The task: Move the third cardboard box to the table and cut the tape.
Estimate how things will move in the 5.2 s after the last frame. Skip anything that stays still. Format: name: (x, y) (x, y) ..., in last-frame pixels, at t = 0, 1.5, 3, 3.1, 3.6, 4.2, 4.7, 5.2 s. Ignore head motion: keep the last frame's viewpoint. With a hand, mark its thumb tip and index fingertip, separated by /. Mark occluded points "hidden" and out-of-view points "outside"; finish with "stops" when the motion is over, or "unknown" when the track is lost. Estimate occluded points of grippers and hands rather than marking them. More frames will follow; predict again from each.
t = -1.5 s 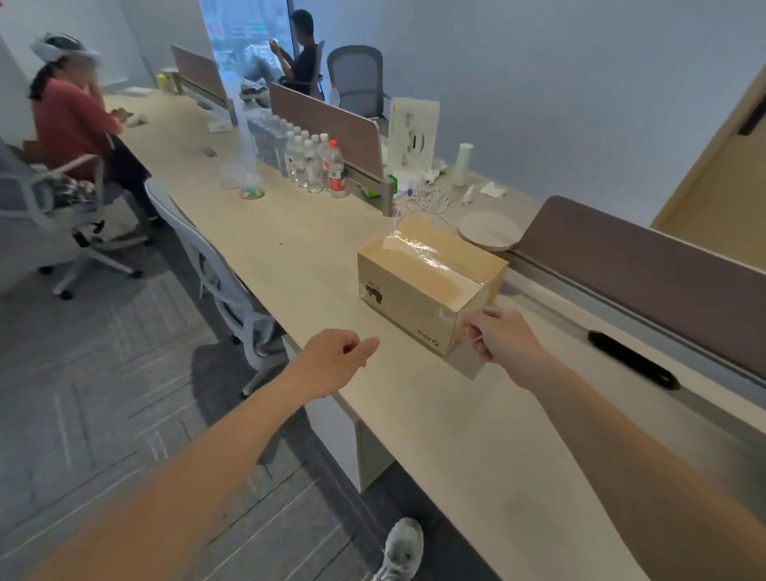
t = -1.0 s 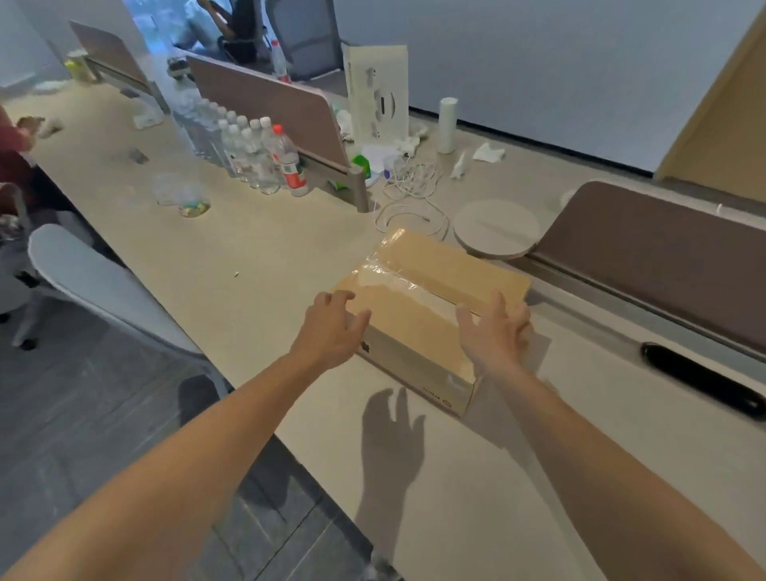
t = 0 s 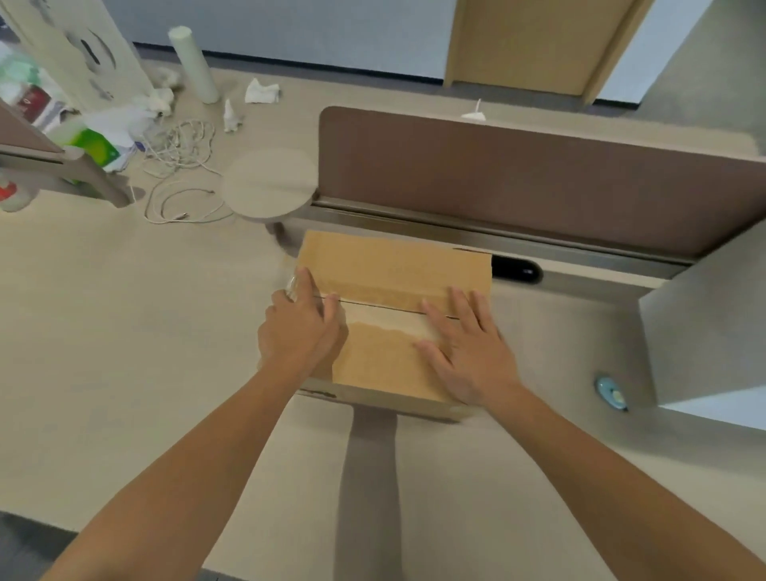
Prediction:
brown cardboard box: (390, 323) (527, 351) (530, 355) (533, 353) (534, 354) (534, 352) (531, 355) (492, 357)
small blue box cutter: (612, 392) (617, 367) (608, 346) (611, 346) (607, 348) (605, 383) (645, 346) (549, 342)
left hand: (330, 292)/(302, 270) (599, 311)/(559, 296) (598, 309)/(568, 296) (598, 309)/(571, 297) (599, 308)/(577, 300) (607, 306)/(579, 295) (587, 281)/(552, 245) (421, 309)/(400, 311)
right hand: (423, 338)/(429, 297) (633, 354)/(633, 363) (633, 340)/(619, 332) (637, 341)/(623, 333) (634, 340)/(613, 335) (634, 371)/(611, 369) (661, 340)/(647, 329) (555, 337)/(546, 328)

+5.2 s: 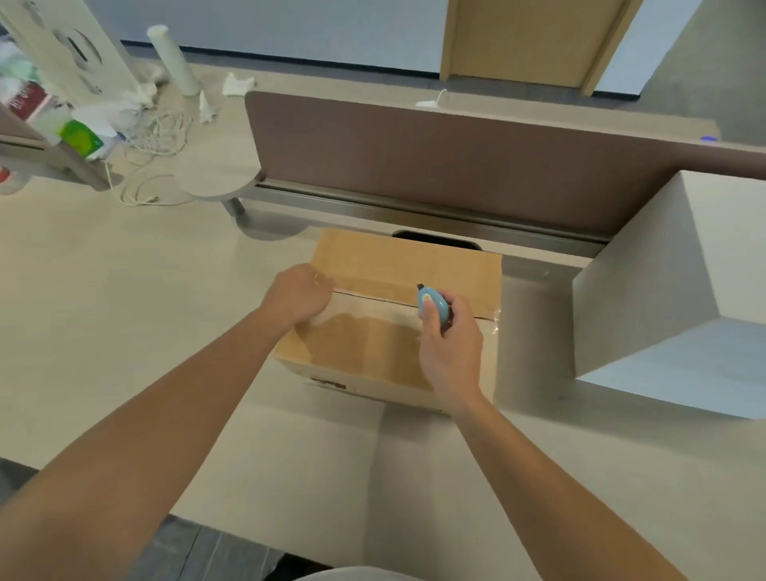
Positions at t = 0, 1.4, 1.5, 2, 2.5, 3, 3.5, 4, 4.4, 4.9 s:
brown cardboard box: (393, 321) (347, 315) (354, 315) (427, 323) (435, 329) (439, 332) (433, 330) (432, 331) (424, 334) (425, 331)
small blue box cutter: (433, 304) (442, 244) (496, 264) (562, 379) (545, 379) (533, 379) (526, 403) (513, 313) (391, 261) (362, 251)
left hand: (328, 276)/(317, 279) (348, 353)/(360, 334) (371, 344)/(385, 321) (543, 327)/(510, 291) (550, 331)/(525, 308) (550, 334)/(529, 314) (558, 333)/(531, 297) (372, 257)/(360, 245) (329, 271)/(337, 274) (328, 262)/(336, 275)
right hand: (431, 297)/(431, 291) (441, 238)/(439, 235) (496, 258)/(494, 257) (566, 376)/(556, 373) (555, 371)/(544, 372) (545, 369)/(530, 363) (539, 393)/(521, 393) (515, 304)/(506, 295) (386, 258)/(385, 245) (359, 249)/(358, 238)

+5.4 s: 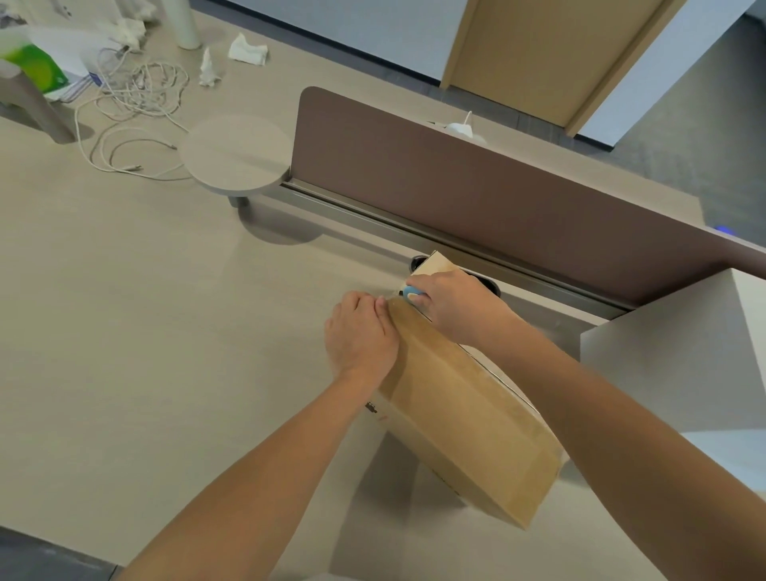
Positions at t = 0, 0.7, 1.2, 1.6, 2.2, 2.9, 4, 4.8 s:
small blue box cutter: (413, 292) (419, 298) (423, 281) (426, 301) (428, 307) (451, 328) (500, 373) (531, 402)
left hand: (373, 299)/(372, 310) (371, 299)/(372, 309) (374, 297)/(374, 306) (387, 288)/(389, 300) (384, 288)/(387, 296) (383, 288)/(387, 297) (381, 288)/(382, 298) (382, 288)/(380, 300)
right hand: (414, 294)/(413, 290) (421, 297)/(411, 287) (424, 278)/(417, 272) (427, 301)/(415, 284) (427, 303)/(419, 299) (453, 323)/(440, 319) (500, 366)/(480, 359) (535, 400)/(507, 379)

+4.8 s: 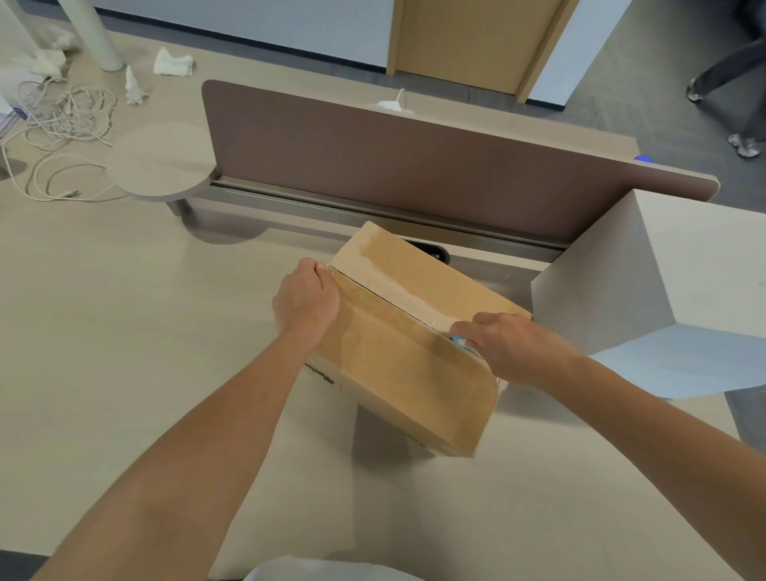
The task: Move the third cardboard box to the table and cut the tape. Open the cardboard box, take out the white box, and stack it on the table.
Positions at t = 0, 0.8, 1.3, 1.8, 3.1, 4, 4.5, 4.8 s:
brown cardboard box: (407, 338) (409, 336) (408, 337) (402, 340) (399, 337) (394, 337) (391, 352) (390, 353)
small blue box cutter: (461, 341) (504, 368) (561, 389) (534, 398) (504, 388) stops
left hand: (314, 263)/(318, 276) (314, 263)/(316, 275) (318, 266)/(317, 274) (322, 283)/(305, 289) (363, 261)/(354, 229) (354, 368)/(365, 340) (327, 432)/(314, 415) (342, 420)/(316, 409)
right hand: (468, 340)/(442, 327) (524, 365)/(492, 357) (569, 384)/(552, 383) (531, 393)/(532, 405) (503, 252)/(487, 261) (421, 391)/(442, 381) (437, 446)/(443, 434) (439, 461)/(444, 447)

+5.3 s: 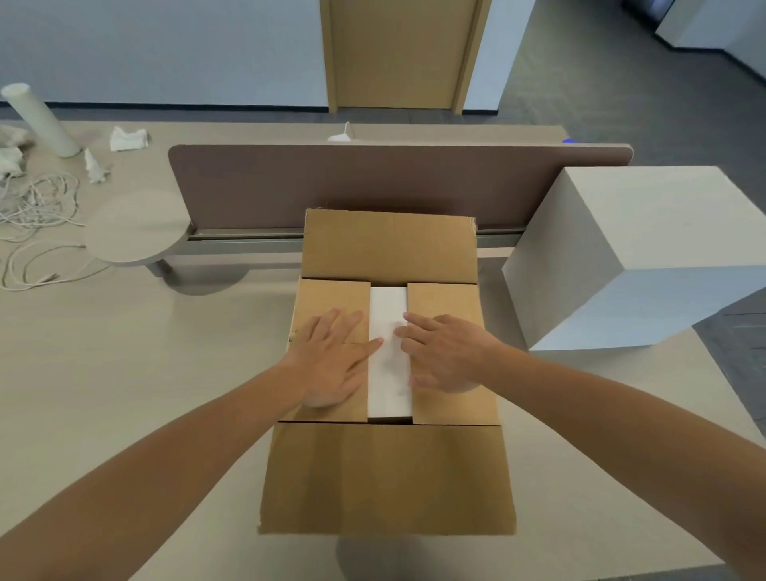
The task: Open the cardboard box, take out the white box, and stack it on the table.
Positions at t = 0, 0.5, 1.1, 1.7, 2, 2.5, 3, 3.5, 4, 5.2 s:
brown cardboard box: (389, 359) (388, 364) (391, 372) (348, 320) stops
white box with blue-edged label: (389, 352) (389, 352) (389, 352) (389, 350) (387, 348) (373, 349) (283, 349) (226, 321) (370, 206) outside
left hand: (369, 365)/(380, 334) (380, 361)/(371, 345) (261, 322)/(262, 293) (317, 348)/(307, 340) (330, 322)/(317, 341) (295, 315)/(294, 337) (201, 315)/(203, 339) (128, 276)/(138, 308) (244, 158)/(255, 212) (651, 76)/(567, 81)
right hand: (404, 375)/(400, 340) (447, 326)/(444, 322) (493, 333)/(472, 290) (469, 327)/(470, 331) (445, 316)/(461, 330) (435, 307)/(453, 326) (371, 297)/(380, 323) (326, 245)/(355, 272) (488, 116)/(513, 154) (754, 172)/(720, 144)

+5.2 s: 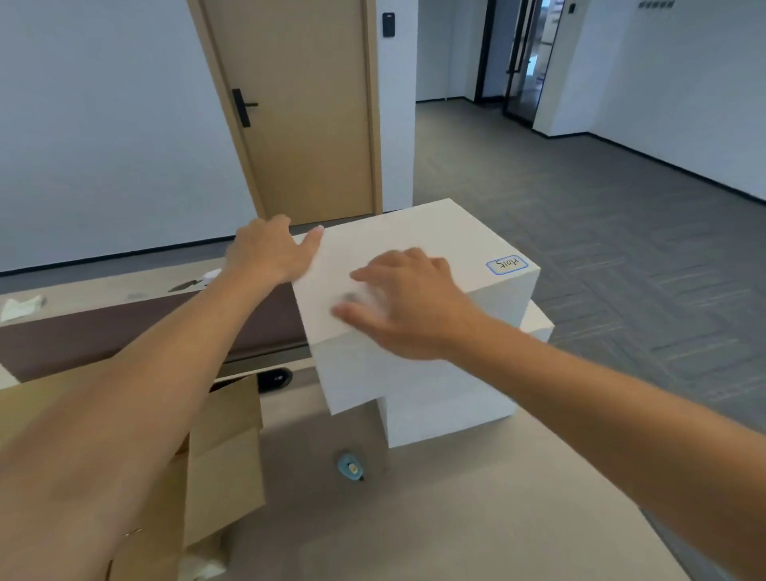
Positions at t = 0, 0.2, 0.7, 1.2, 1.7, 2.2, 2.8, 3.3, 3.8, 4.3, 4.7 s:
white box with blue-edged label: (413, 300) (417, 299) (425, 323) (450, 329) (446, 273) stops
left hand: (323, 225)/(287, 231) (321, 232)/(294, 248) (348, 322)/(315, 362) (370, 336)/(355, 262) (409, 260)/(395, 233) (407, 385)/(400, 347) (400, 366)/(377, 367) (400, 369)/(382, 365) (393, 369)/(382, 370) (403, 413)/(397, 410) (392, 415)/(385, 421)
right hand: (336, 303)/(354, 274) (308, 371)/(339, 321) (503, 385)/(486, 309) (559, 254)/(515, 238) (545, 265)/(543, 267) (527, 336)/(533, 310) (530, 330)/(553, 336) (531, 330)/(567, 340) (532, 328)/(548, 335) (514, 386)/(521, 388) (517, 383)/(528, 393)

